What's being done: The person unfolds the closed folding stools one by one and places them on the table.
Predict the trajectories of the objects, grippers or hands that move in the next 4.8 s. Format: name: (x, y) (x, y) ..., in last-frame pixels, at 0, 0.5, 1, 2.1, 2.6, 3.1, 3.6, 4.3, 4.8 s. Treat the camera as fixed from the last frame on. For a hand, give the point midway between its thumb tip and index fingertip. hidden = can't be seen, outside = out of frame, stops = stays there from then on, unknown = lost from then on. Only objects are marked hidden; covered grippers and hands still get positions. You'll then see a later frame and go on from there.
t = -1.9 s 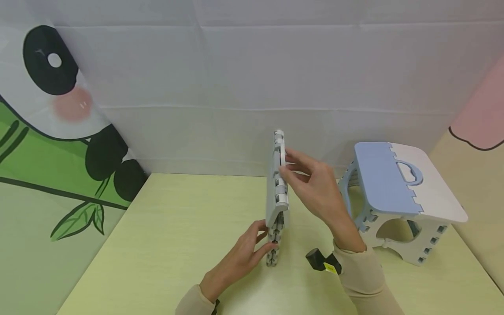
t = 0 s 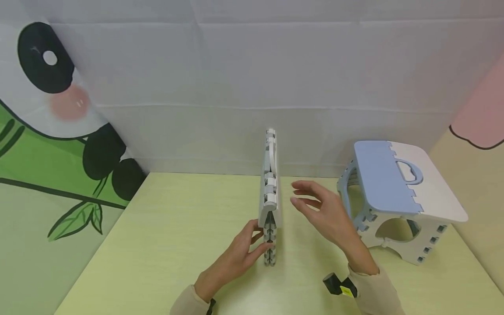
right hand: (285, 192) (282, 202) (279, 212) (270, 231) (268, 234) (266, 234) (264, 233) (265, 232) (269, 233)

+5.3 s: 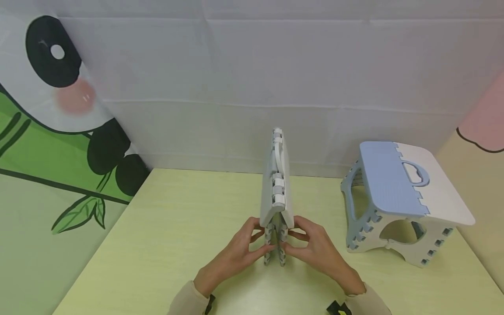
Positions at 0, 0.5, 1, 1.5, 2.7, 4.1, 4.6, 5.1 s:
right hand: (275, 233) (278, 232) (282, 231) (286, 231) (293, 230) (297, 228) stops

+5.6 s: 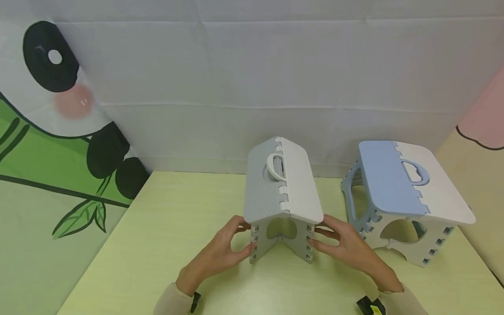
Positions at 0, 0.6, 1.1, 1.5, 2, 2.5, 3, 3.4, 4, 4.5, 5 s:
left hand: (248, 233) (241, 226) (234, 219) (233, 215) (240, 211) (252, 211) (256, 212) stops
right hand: (300, 229) (309, 224) (318, 214) (321, 209) (318, 207) (308, 211) (299, 214) stops

